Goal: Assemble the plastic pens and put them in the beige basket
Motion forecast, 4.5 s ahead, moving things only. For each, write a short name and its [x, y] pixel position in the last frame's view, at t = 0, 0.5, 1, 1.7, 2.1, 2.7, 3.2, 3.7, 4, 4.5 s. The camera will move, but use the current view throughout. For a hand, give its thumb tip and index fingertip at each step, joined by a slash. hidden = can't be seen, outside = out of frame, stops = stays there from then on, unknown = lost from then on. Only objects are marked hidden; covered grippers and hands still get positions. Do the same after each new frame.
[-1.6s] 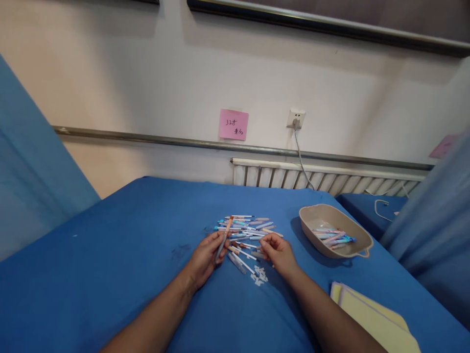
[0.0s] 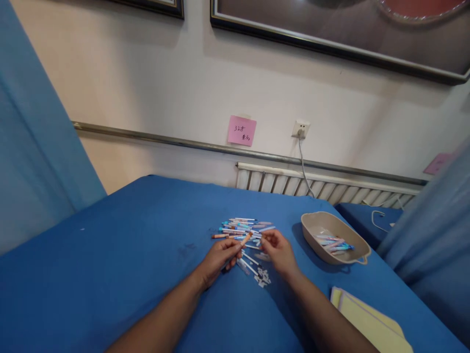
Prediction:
orange pen with translucent grip: [241, 243] [250, 255] [251, 257] [251, 254] [249, 255] [249, 257] [255, 263] [251, 256] [252, 258] [252, 260]
small white pen end cap: [259, 236] [267, 245] [267, 244] [267, 243] [264, 246] [266, 249] [267, 246] [268, 242] [268, 245] [268, 247]
left hand: [243, 245]/[244, 251] [254, 255]/[252, 260] [254, 258]/[253, 262] [254, 257]/[251, 259] [253, 258]/[250, 260] [252, 259]/[254, 264] [256, 265]/[257, 271] [255, 258]/[253, 264] [256, 261]/[252, 269] [257, 263]/[255, 265]
right hand: [260, 238]/[260, 236] [271, 240]/[271, 236] [271, 242]/[271, 237] [270, 244]/[268, 239] [268, 244]/[268, 245] [268, 243]/[271, 251] [266, 246]/[265, 259] [274, 240]/[271, 241] [272, 241]/[272, 243] [270, 241]/[271, 247]

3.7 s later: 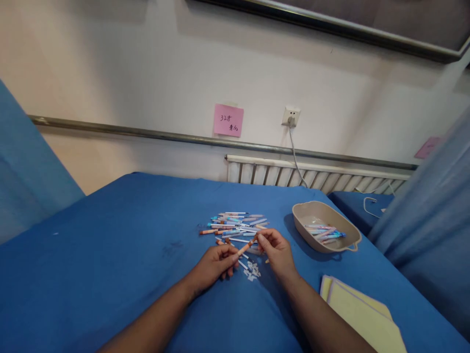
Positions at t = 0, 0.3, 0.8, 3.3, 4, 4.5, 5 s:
orange pen with translucent grip: [238, 254] [239, 256] [239, 257] [321, 220] [329, 223] hidden hidden
left hand: [242, 256]/[241, 261] [243, 259]/[240, 266] [244, 260]/[243, 262] [321, 222]/[316, 221] [323, 227]/[320, 226] [286, 221]/[281, 223] [215, 254]/[213, 255]

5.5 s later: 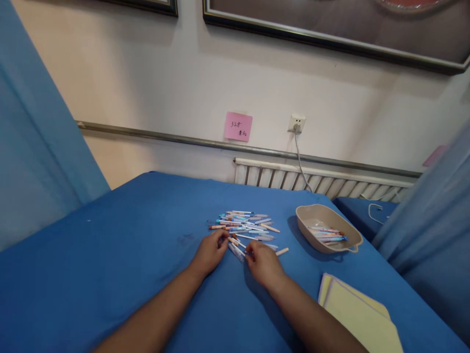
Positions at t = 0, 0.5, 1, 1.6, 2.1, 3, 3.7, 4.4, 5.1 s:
white pen refill: [239, 250] [242, 252] [268, 235] [276, 227] [276, 226] [266, 238] [285, 231] [282, 233] [263, 235]
translucent pen barrel: hidden hidden [236, 250] [247, 245] [255, 241] [242, 243] [223, 232] [221, 225] hidden
left hand: [230, 241]/[233, 239] [227, 237]/[228, 236] [229, 237]/[228, 236] [253, 245]/[256, 242] [258, 243]/[259, 238] [244, 241]/[242, 226] [223, 226]/[218, 232] [221, 225]/[223, 225] [241, 242]/[245, 241]
right hand: [251, 258]/[247, 254] [252, 259]/[248, 256] [263, 235]/[265, 226] [278, 223]/[284, 215] [280, 221]/[284, 215] [266, 229]/[270, 221] [286, 223]/[288, 218] [280, 220]/[279, 227] [263, 232]/[264, 237]

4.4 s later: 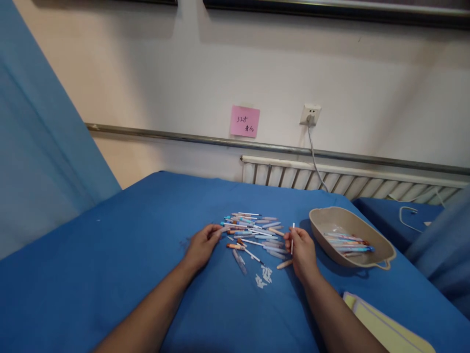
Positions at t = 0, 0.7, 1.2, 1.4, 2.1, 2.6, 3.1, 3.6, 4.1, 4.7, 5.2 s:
white pen refill: [292, 239] [271, 240] [280, 233] [281, 231] [282, 229] [279, 235] [266, 262] [264, 260] [263, 258] [261, 262] [256, 266]
left hand: [224, 230]/[226, 229] [244, 250]/[250, 249] [251, 249]/[254, 246] [251, 233]/[252, 236] [259, 227]/[261, 231] [223, 260]/[223, 266] [220, 252]/[221, 251] [232, 263]/[230, 254] [235, 268]/[234, 260] [236, 270]/[235, 262] [239, 271]/[237, 260]
right hand: [290, 226]/[289, 233] [270, 239]/[271, 244] [280, 227]/[279, 233] [281, 227]/[279, 231] [281, 225]/[279, 230] [277, 230]/[277, 235] [277, 237]/[260, 250] [252, 259]/[250, 260] [255, 258]/[253, 259] [252, 262]/[251, 266] [243, 270]/[241, 272]

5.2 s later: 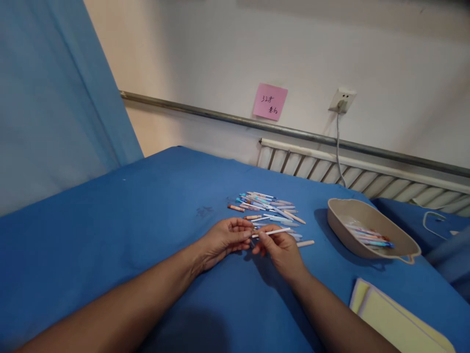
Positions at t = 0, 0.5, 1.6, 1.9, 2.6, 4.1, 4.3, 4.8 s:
white pen refill: [272, 232] [295, 218] [294, 218] [295, 217] [298, 216] [294, 214] stops
peach pen barrel with orange end: hidden [249, 228] [243, 223] [239, 219] stops
left hand: [255, 234]/[251, 227] [247, 222]/[245, 218] [245, 223]/[246, 218] [238, 216]/[238, 210] [262, 231]/[263, 233] [257, 220]/[259, 223] [259, 221]/[260, 224] [270, 234]/[267, 237]
right hand: [260, 232]/[256, 236] [287, 215]/[284, 216] [286, 214]/[282, 217] [289, 213]/[284, 216] [291, 210]/[286, 214] [287, 212]/[281, 216] [286, 213]/[280, 217] [283, 214]/[281, 222]

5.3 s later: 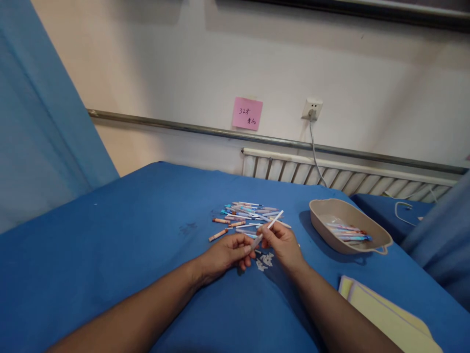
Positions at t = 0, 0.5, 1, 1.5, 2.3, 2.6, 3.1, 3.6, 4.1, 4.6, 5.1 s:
white pen refill: [271, 225] [264, 237] [263, 238] [273, 228] [278, 225] [275, 227] [275, 228] [277, 227] [276, 227] [274, 228] [259, 235]
translucent pen barrel: [256, 243] [258, 248] [254, 252] [249, 245] [245, 238] [246, 235] [237, 232] [237, 235] [237, 236] [233, 232] [238, 225]
left hand: [256, 248]/[254, 253] [259, 255]/[256, 258] [256, 252]/[259, 256] [252, 244]/[253, 246] [246, 237]/[250, 236] [244, 234]/[246, 235] [247, 233]/[244, 235] [244, 235]/[243, 239] [242, 236]/[244, 238] [243, 231]/[238, 232] [244, 224]/[243, 226]
right hand: [264, 227]/[260, 233] [270, 222]/[264, 220] [269, 223]/[268, 219] [273, 221]/[271, 226] [277, 220]/[275, 224] [274, 221]/[273, 225] [274, 222]/[272, 225] [275, 221]/[274, 226] [275, 221]/[273, 226] [270, 223]/[270, 233] [259, 242]/[261, 243]

